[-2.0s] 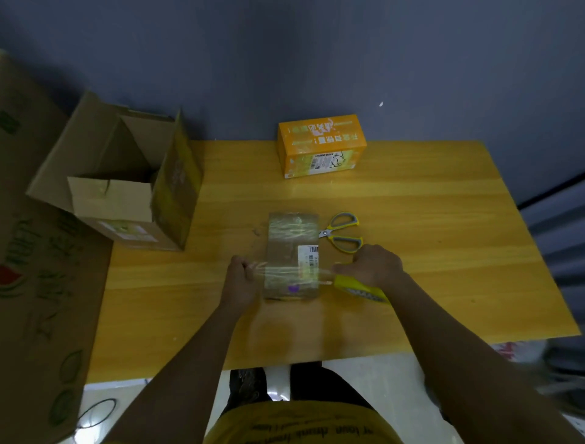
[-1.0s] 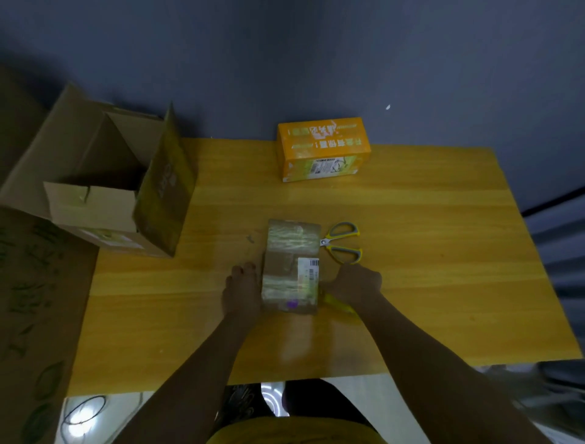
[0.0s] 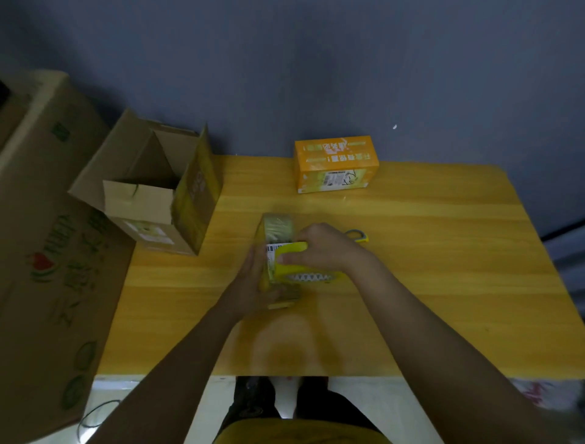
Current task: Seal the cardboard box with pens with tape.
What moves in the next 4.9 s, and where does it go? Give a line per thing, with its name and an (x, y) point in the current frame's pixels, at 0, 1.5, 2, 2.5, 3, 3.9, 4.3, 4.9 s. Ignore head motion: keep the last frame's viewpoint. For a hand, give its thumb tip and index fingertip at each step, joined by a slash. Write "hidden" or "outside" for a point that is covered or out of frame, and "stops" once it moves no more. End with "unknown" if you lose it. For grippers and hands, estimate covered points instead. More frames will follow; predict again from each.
small taped cardboard box: (277, 260) (264, 260) (265, 270) (269, 269) (273, 267) (289, 264) (267, 269) (258, 268)
yellow tape roll: (305, 264) (325, 289) (293, 279) (345, 285) (370, 265) (343, 273) (308, 284) (302, 302)
left hand: (287, 287)/(268, 240) (279, 256)/(257, 239) (250, 282)/(256, 258) (261, 286)/(258, 260) (265, 290)/(261, 263) (297, 256)/(264, 244) (269, 263)/(252, 234) (275, 314)/(264, 251)
right hand: (274, 258)/(296, 261) (299, 271)/(321, 278) (264, 271)/(292, 273) (318, 271)/(349, 276) (320, 264)/(341, 257) (325, 267)/(331, 267) (284, 273)/(312, 278) (290, 290)/(307, 298)

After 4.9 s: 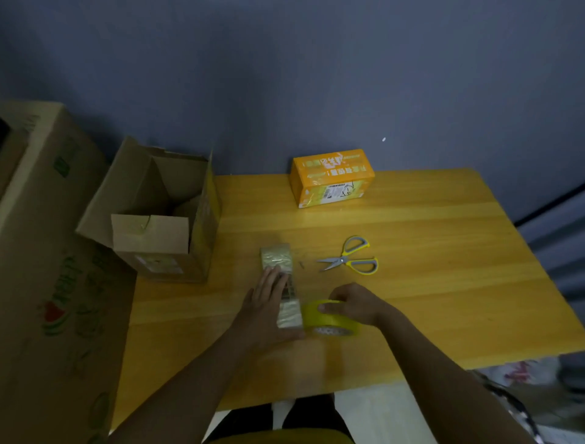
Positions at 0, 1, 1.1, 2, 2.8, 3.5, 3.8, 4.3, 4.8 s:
small taped cardboard box: (281, 288) (286, 295) (286, 296) (268, 297) (266, 293) (266, 291) (278, 279) (288, 270) (289, 291)
yellow tape roll: (330, 318) (334, 314) (326, 311) (329, 307) (325, 312) (357, 290) (364, 286) (343, 294) (338, 309)
left hand: (306, 333)/(284, 270) (290, 293)/(268, 277) (286, 294)/(265, 279) (256, 301)/(233, 272) (301, 277)/(237, 274) (285, 277)/(235, 268) (291, 269)/(244, 255) (293, 257)/(285, 251) (299, 275)/(275, 277)
right hand: (316, 307)/(333, 313) (321, 293)/(340, 305) (307, 296)/(327, 304) (300, 302)/(326, 294) (299, 311)/(317, 301) (326, 280)/(354, 278) (335, 281)/(368, 272) (309, 287)/(341, 285) (295, 307)/(319, 286)

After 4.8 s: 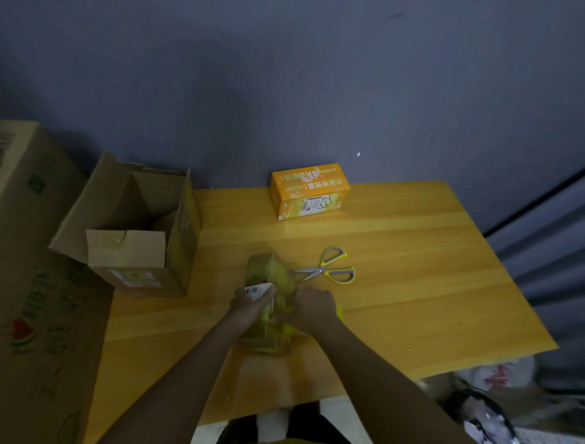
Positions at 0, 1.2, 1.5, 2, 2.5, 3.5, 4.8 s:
small taped cardboard box: (267, 302) (253, 300) (251, 299) (263, 283) (276, 272) stops
yellow tape roll: (314, 319) (314, 320) (317, 325) (312, 323) (324, 333) (332, 334) (332, 335)
left hand: (275, 286)/(254, 289) (236, 293)/(230, 289) (229, 297)/(228, 298) (244, 275)/(239, 269) (256, 262)/(259, 256) (310, 313)/(278, 292) (312, 316)/(277, 292)
right hand: (271, 318)/(296, 297) (281, 312)/(312, 309) (277, 314)/(306, 303) (298, 303)/(324, 319) (305, 301)/(327, 320) (339, 274)/(335, 260) (327, 290)/(336, 275)

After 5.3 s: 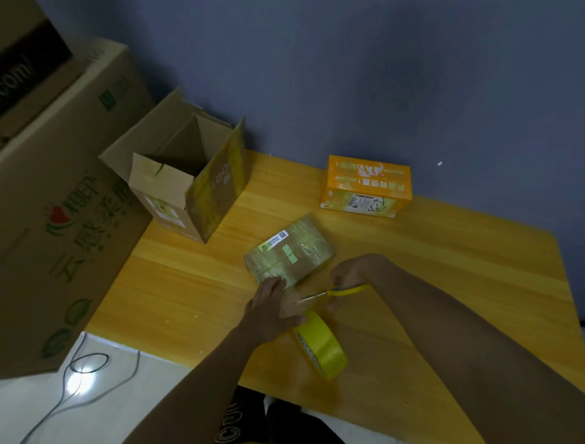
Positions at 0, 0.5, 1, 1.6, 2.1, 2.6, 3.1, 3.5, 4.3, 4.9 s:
small taped cardboard box: (290, 254) (290, 254) (291, 254) (291, 254) (296, 258) (293, 259) (278, 263) (283, 266) stops
yellow tape roll: (320, 344) (322, 349) (323, 347) (360, 334) (463, 325) stops
yellow-handled scissors: (335, 292) (347, 287) (355, 292) (359, 297) stops
left hand: (305, 316)/(284, 276) (306, 325)/(283, 276) (309, 322)/(284, 276) (290, 281)/(276, 271) (335, 289)/(335, 271) (265, 246)/(259, 229) (274, 281)/(268, 259) (270, 280)/(259, 254) stops
right hand: (328, 307)/(353, 288) (340, 296)/(358, 284) (353, 296)/(353, 297) (348, 327)/(352, 323) (451, 338)/(462, 316) (314, 281)/(317, 272) (268, 286)/(278, 267) (270, 285)/(285, 267) (304, 293)/(314, 279) (283, 302)/(295, 283)

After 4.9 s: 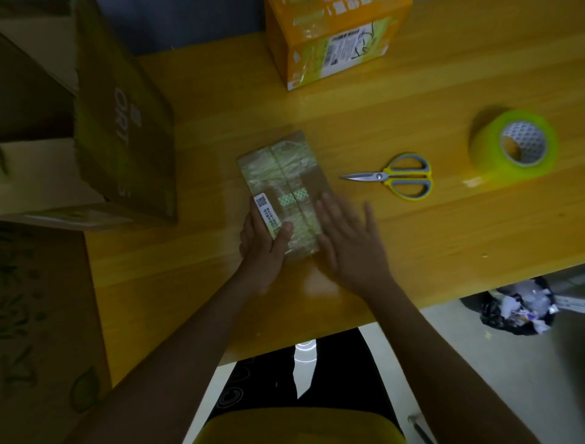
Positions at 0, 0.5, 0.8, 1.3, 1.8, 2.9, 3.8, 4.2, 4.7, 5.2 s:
small taped cardboard box: (292, 196) (291, 192) (289, 190) (301, 191) (270, 201) (276, 190) (277, 197) (278, 195) (279, 151) (278, 174)
left hand: (291, 218)/(253, 195) (297, 216)/(254, 197) (312, 217)/(238, 170) (304, 214)/(265, 167) (249, 187)/(243, 173) (261, 161)/(245, 123) (259, 179)/(246, 148) (256, 179)/(247, 147) (260, 176)/(213, 134) (269, 204)/(239, 148)
right hand: (319, 236)/(317, 206) (318, 238)/(307, 213) (301, 185)/(289, 162) (277, 150)/(284, 114) (268, 180)/(271, 148) (284, 173)/(292, 139) (316, 204)/(337, 177) (299, 188)/(313, 151) (326, 170)/(347, 133) (309, 158)/(316, 135)

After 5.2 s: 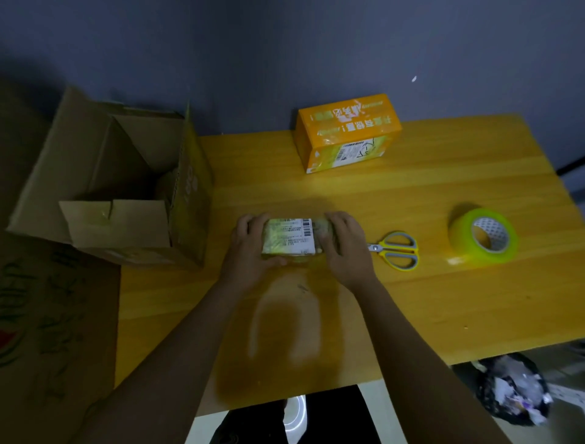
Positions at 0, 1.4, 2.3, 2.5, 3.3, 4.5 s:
small taped cardboard box: (296, 238) (299, 243) (304, 245) (303, 243) (297, 251) (293, 268)
left hand: (286, 261)/(268, 215) (284, 263)/(270, 216) (289, 237)/(284, 215) (290, 216)/(279, 218) (295, 203)/(282, 221) (287, 285)/(270, 239)
right hand: (322, 229)/(328, 212) (320, 254)/(321, 228) (321, 229)/(327, 234) (323, 228)/(329, 234) (321, 231)/(324, 238) (317, 306)/(320, 280)

